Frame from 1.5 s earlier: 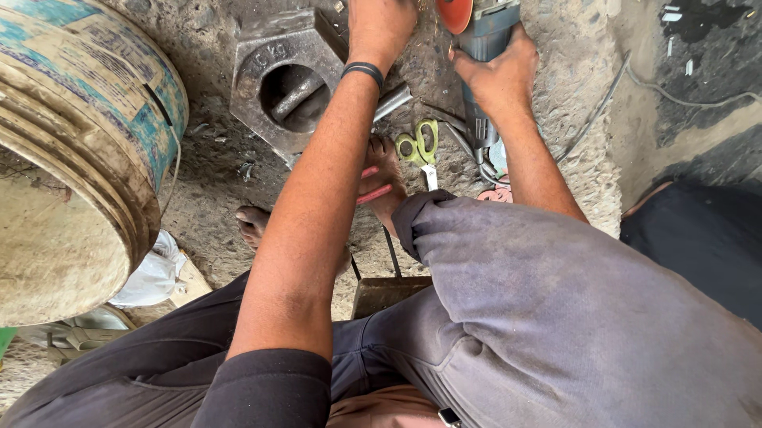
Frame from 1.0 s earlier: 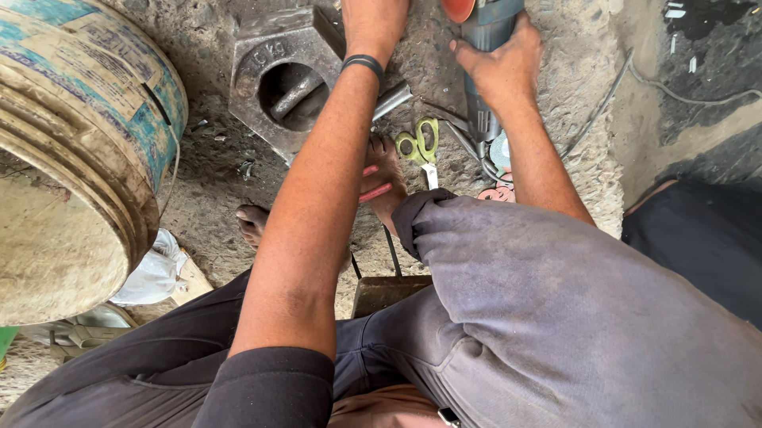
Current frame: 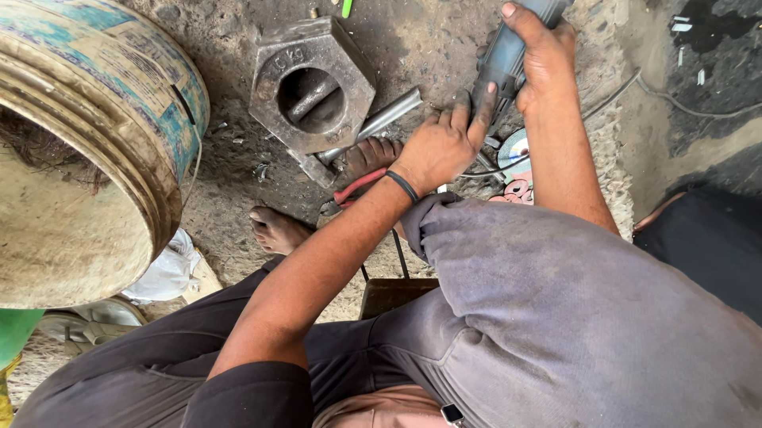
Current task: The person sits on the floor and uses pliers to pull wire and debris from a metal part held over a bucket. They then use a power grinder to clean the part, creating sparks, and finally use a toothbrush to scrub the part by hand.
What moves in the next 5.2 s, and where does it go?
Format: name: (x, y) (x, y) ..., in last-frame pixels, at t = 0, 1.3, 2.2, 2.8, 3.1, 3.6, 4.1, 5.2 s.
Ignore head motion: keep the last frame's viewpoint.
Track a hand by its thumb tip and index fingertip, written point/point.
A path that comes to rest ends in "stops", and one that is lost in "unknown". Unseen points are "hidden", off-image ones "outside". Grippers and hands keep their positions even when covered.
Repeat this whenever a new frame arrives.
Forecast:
angle grinder with red disc: (512, 50) (531, 16) outside stops
small motor armature: hidden hidden (6, 375) outside outside outside outside (13, 336)
copper wire strand: hidden hidden hidden hidden hidden (90, 326) outside outside
left hand: (470, 134)/(487, 84) outside (68, 387)/outside outside (135, 384)/outside outside outside (76, 371)/outside
right hand: (509, 12)/(516, 9) (505, 26)/outside outside outside (99, 377)/(86, 381) (174, 313)/(166, 348) outside outside

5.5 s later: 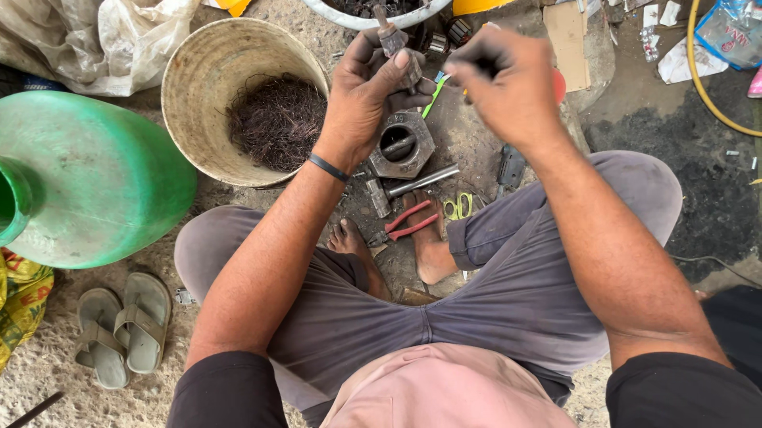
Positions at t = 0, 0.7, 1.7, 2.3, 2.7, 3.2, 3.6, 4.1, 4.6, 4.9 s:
small motor armature: (398, 52) (416, 59) (402, 56) (391, 66) (410, 79) (387, 64) (412, 87) (403, 73) (416, 96) (394, 81)
copper wire strand: (433, 81) (450, 62) (425, 76) (499, 67) (495, 66) (489, 65) (434, 81) (463, 79) (562, 40) (479, 58)
left hand: (401, 56)/(401, 37) (428, 85)/(424, 59) (407, 62)/(411, 43) (407, 70)/(403, 51) (423, 101)/(423, 65) (403, 67)/(399, 49) (432, 125)/(422, 68) (422, 91)/(414, 33) (435, 118)/(426, 77) (405, 103)/(392, 72)
right hand: (446, 68)/(456, 66) (464, 51)/(469, 52) (437, 84)/(444, 72) (463, 60)/(461, 61) (441, 98)/(447, 84) (453, 71)/(453, 67) (435, 80)/(449, 75) (434, 92)/(439, 73) (531, 30)/(532, 36) (600, 33)/(567, 53)

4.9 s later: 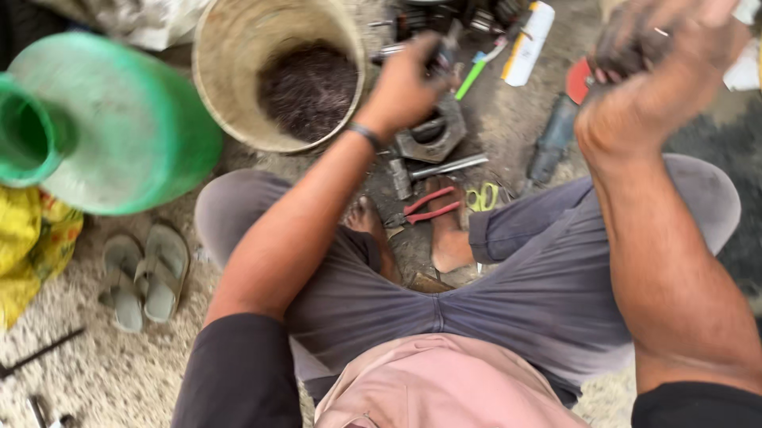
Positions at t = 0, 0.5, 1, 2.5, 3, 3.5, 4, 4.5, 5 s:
small motor armature: (443, 57) (433, 59) (457, 32) (454, 32) (445, 38) (452, 22) (467, 40) (439, 24) (456, 53)
copper wire strand: (539, 38) (403, 60) (295, 77) stops
copper wire strand: hidden hidden hidden hidden (512, 31) (483, 45) (506, 29) (487, 53) (519, 37)
left hand: (453, 82)/(442, 47) (442, 89)/(444, 47) (465, 66)/(472, 2) (458, 57)/outside (467, 56)/(451, 21) (446, 41)/outside (471, 75)/(483, 12) (456, 37)/(442, 17) (473, 86)/(461, 45)
right hand: (696, 13)/(649, 36) (489, 21)/(500, 3) (480, 54)/(490, 39) (497, 50)/(508, 51) (539, 5)/(547, 5) (496, 40)/(495, 32) (523, 12)/(526, 10) (519, 9)/(515, 9) (489, 41)/(502, 41)

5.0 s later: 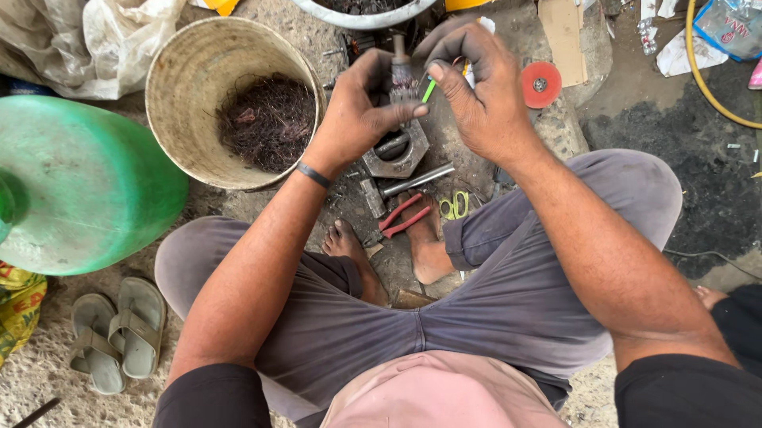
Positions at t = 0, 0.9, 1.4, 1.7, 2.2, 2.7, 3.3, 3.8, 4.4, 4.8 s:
small motor armature: (402, 78) (381, 56) (417, 73) (362, 44) (394, 68) (380, 64) (413, 65) (416, 73) (361, 43) (379, 44)
left hand: (423, 108)/(407, 70) (398, 73)/(377, 23) (428, 111)/(415, 46) (377, 59)/(349, 11) (405, 94)/(394, 33) (396, 94)/(377, 28) (421, 100)/(412, 25) (421, 106)/(423, 40) (372, 52)/(359, 8) (380, 58)/(375, 11)
right hand: (430, 68)/(444, 66) (471, 39)/(465, 41) (439, 67)/(449, 62) (489, 36)/(487, 36) (517, 40)/(504, 54) (460, 25)/(461, 12) (438, 71)/(438, 61) (435, 77)/(437, 67) (426, 78)/(426, 52) (416, 79)/(425, 78)

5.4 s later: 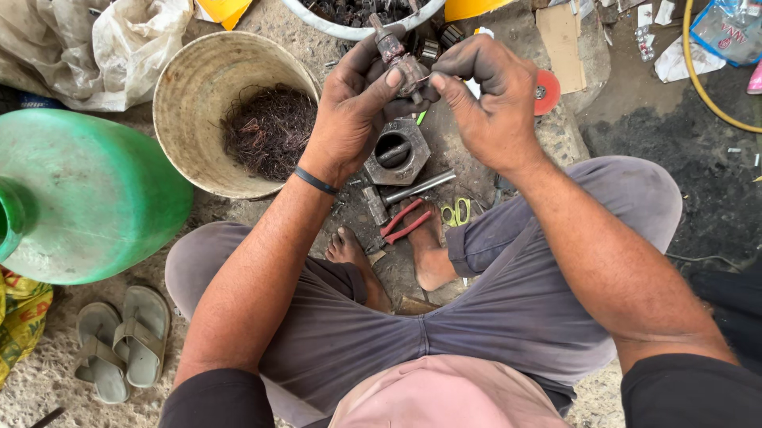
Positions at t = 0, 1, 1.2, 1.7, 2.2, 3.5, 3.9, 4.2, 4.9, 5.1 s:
small motor armature: (400, 62) (405, 62) (388, 50) (407, 76) (429, 88) (411, 78) (405, 71) (366, 41) (388, 55) (386, 59)
copper wire strand: (424, 78) (433, 82) (414, 97) hidden hidden hidden hidden hidden hidden hidden
copper wire strand: hidden hidden hidden hidden hidden hidden hidden (418, 69) (429, 83) (421, 71)
left hand: (398, 78)/(397, 30) (416, 93)/(398, 19) (401, 80)/(392, 30) (418, 108)/(417, 45) (433, 108)/(440, 56) (424, 105)/(415, 51) (417, 96)/(403, 45) (364, 54)/(364, 19) (384, 66)/(389, 39) (379, 77)/(393, 42)
right hand: (434, 76)/(452, 78) (443, 86)/(461, 85) (423, 119)/(430, 110) (442, 82)/(438, 69) (433, 83)/(439, 77) (428, 79)/(433, 73) (421, 79)/(434, 77) (435, 72)/(447, 73) (439, 73)/(447, 59) (436, 82)/(439, 73)

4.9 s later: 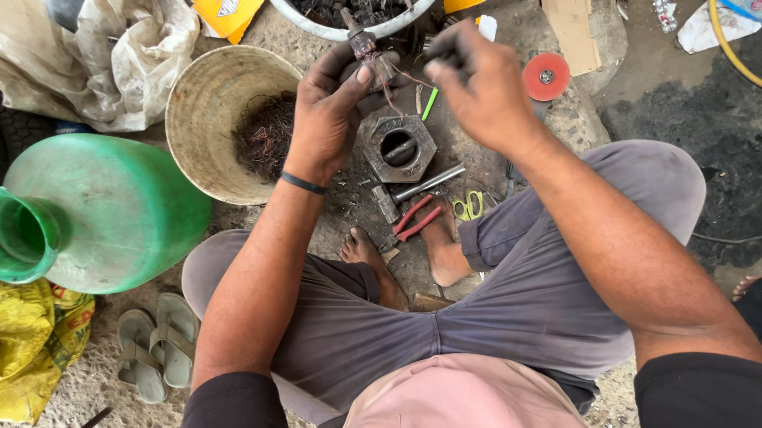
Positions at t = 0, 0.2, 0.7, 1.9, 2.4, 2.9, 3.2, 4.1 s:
small motor armature: (369, 55) (365, 60) (384, 73) (387, 75) (377, 79) (393, 79) (381, 69) (371, 60)
copper wire strand: (413, 78) (406, 67) (408, 78) (430, 69) (416, 54) (434, 57) (409, 88) (404, 77)
left hand: (365, 67)/(369, 39) (360, 80)/(371, 41) (390, 103)/(389, 62) (383, 93)/(389, 54) (373, 93)/(377, 47) (411, 100)/(392, 79) (379, 80)/(374, 53) (361, 75)/(364, 47)
right hand: (422, 68)/(429, 52) (421, 76)/(425, 66) (426, 60)/(428, 57) (443, 42)/(442, 43) (452, 26)/(445, 37) (424, 56)/(427, 59) (418, 96)/(417, 82) (419, 83)/(425, 76)

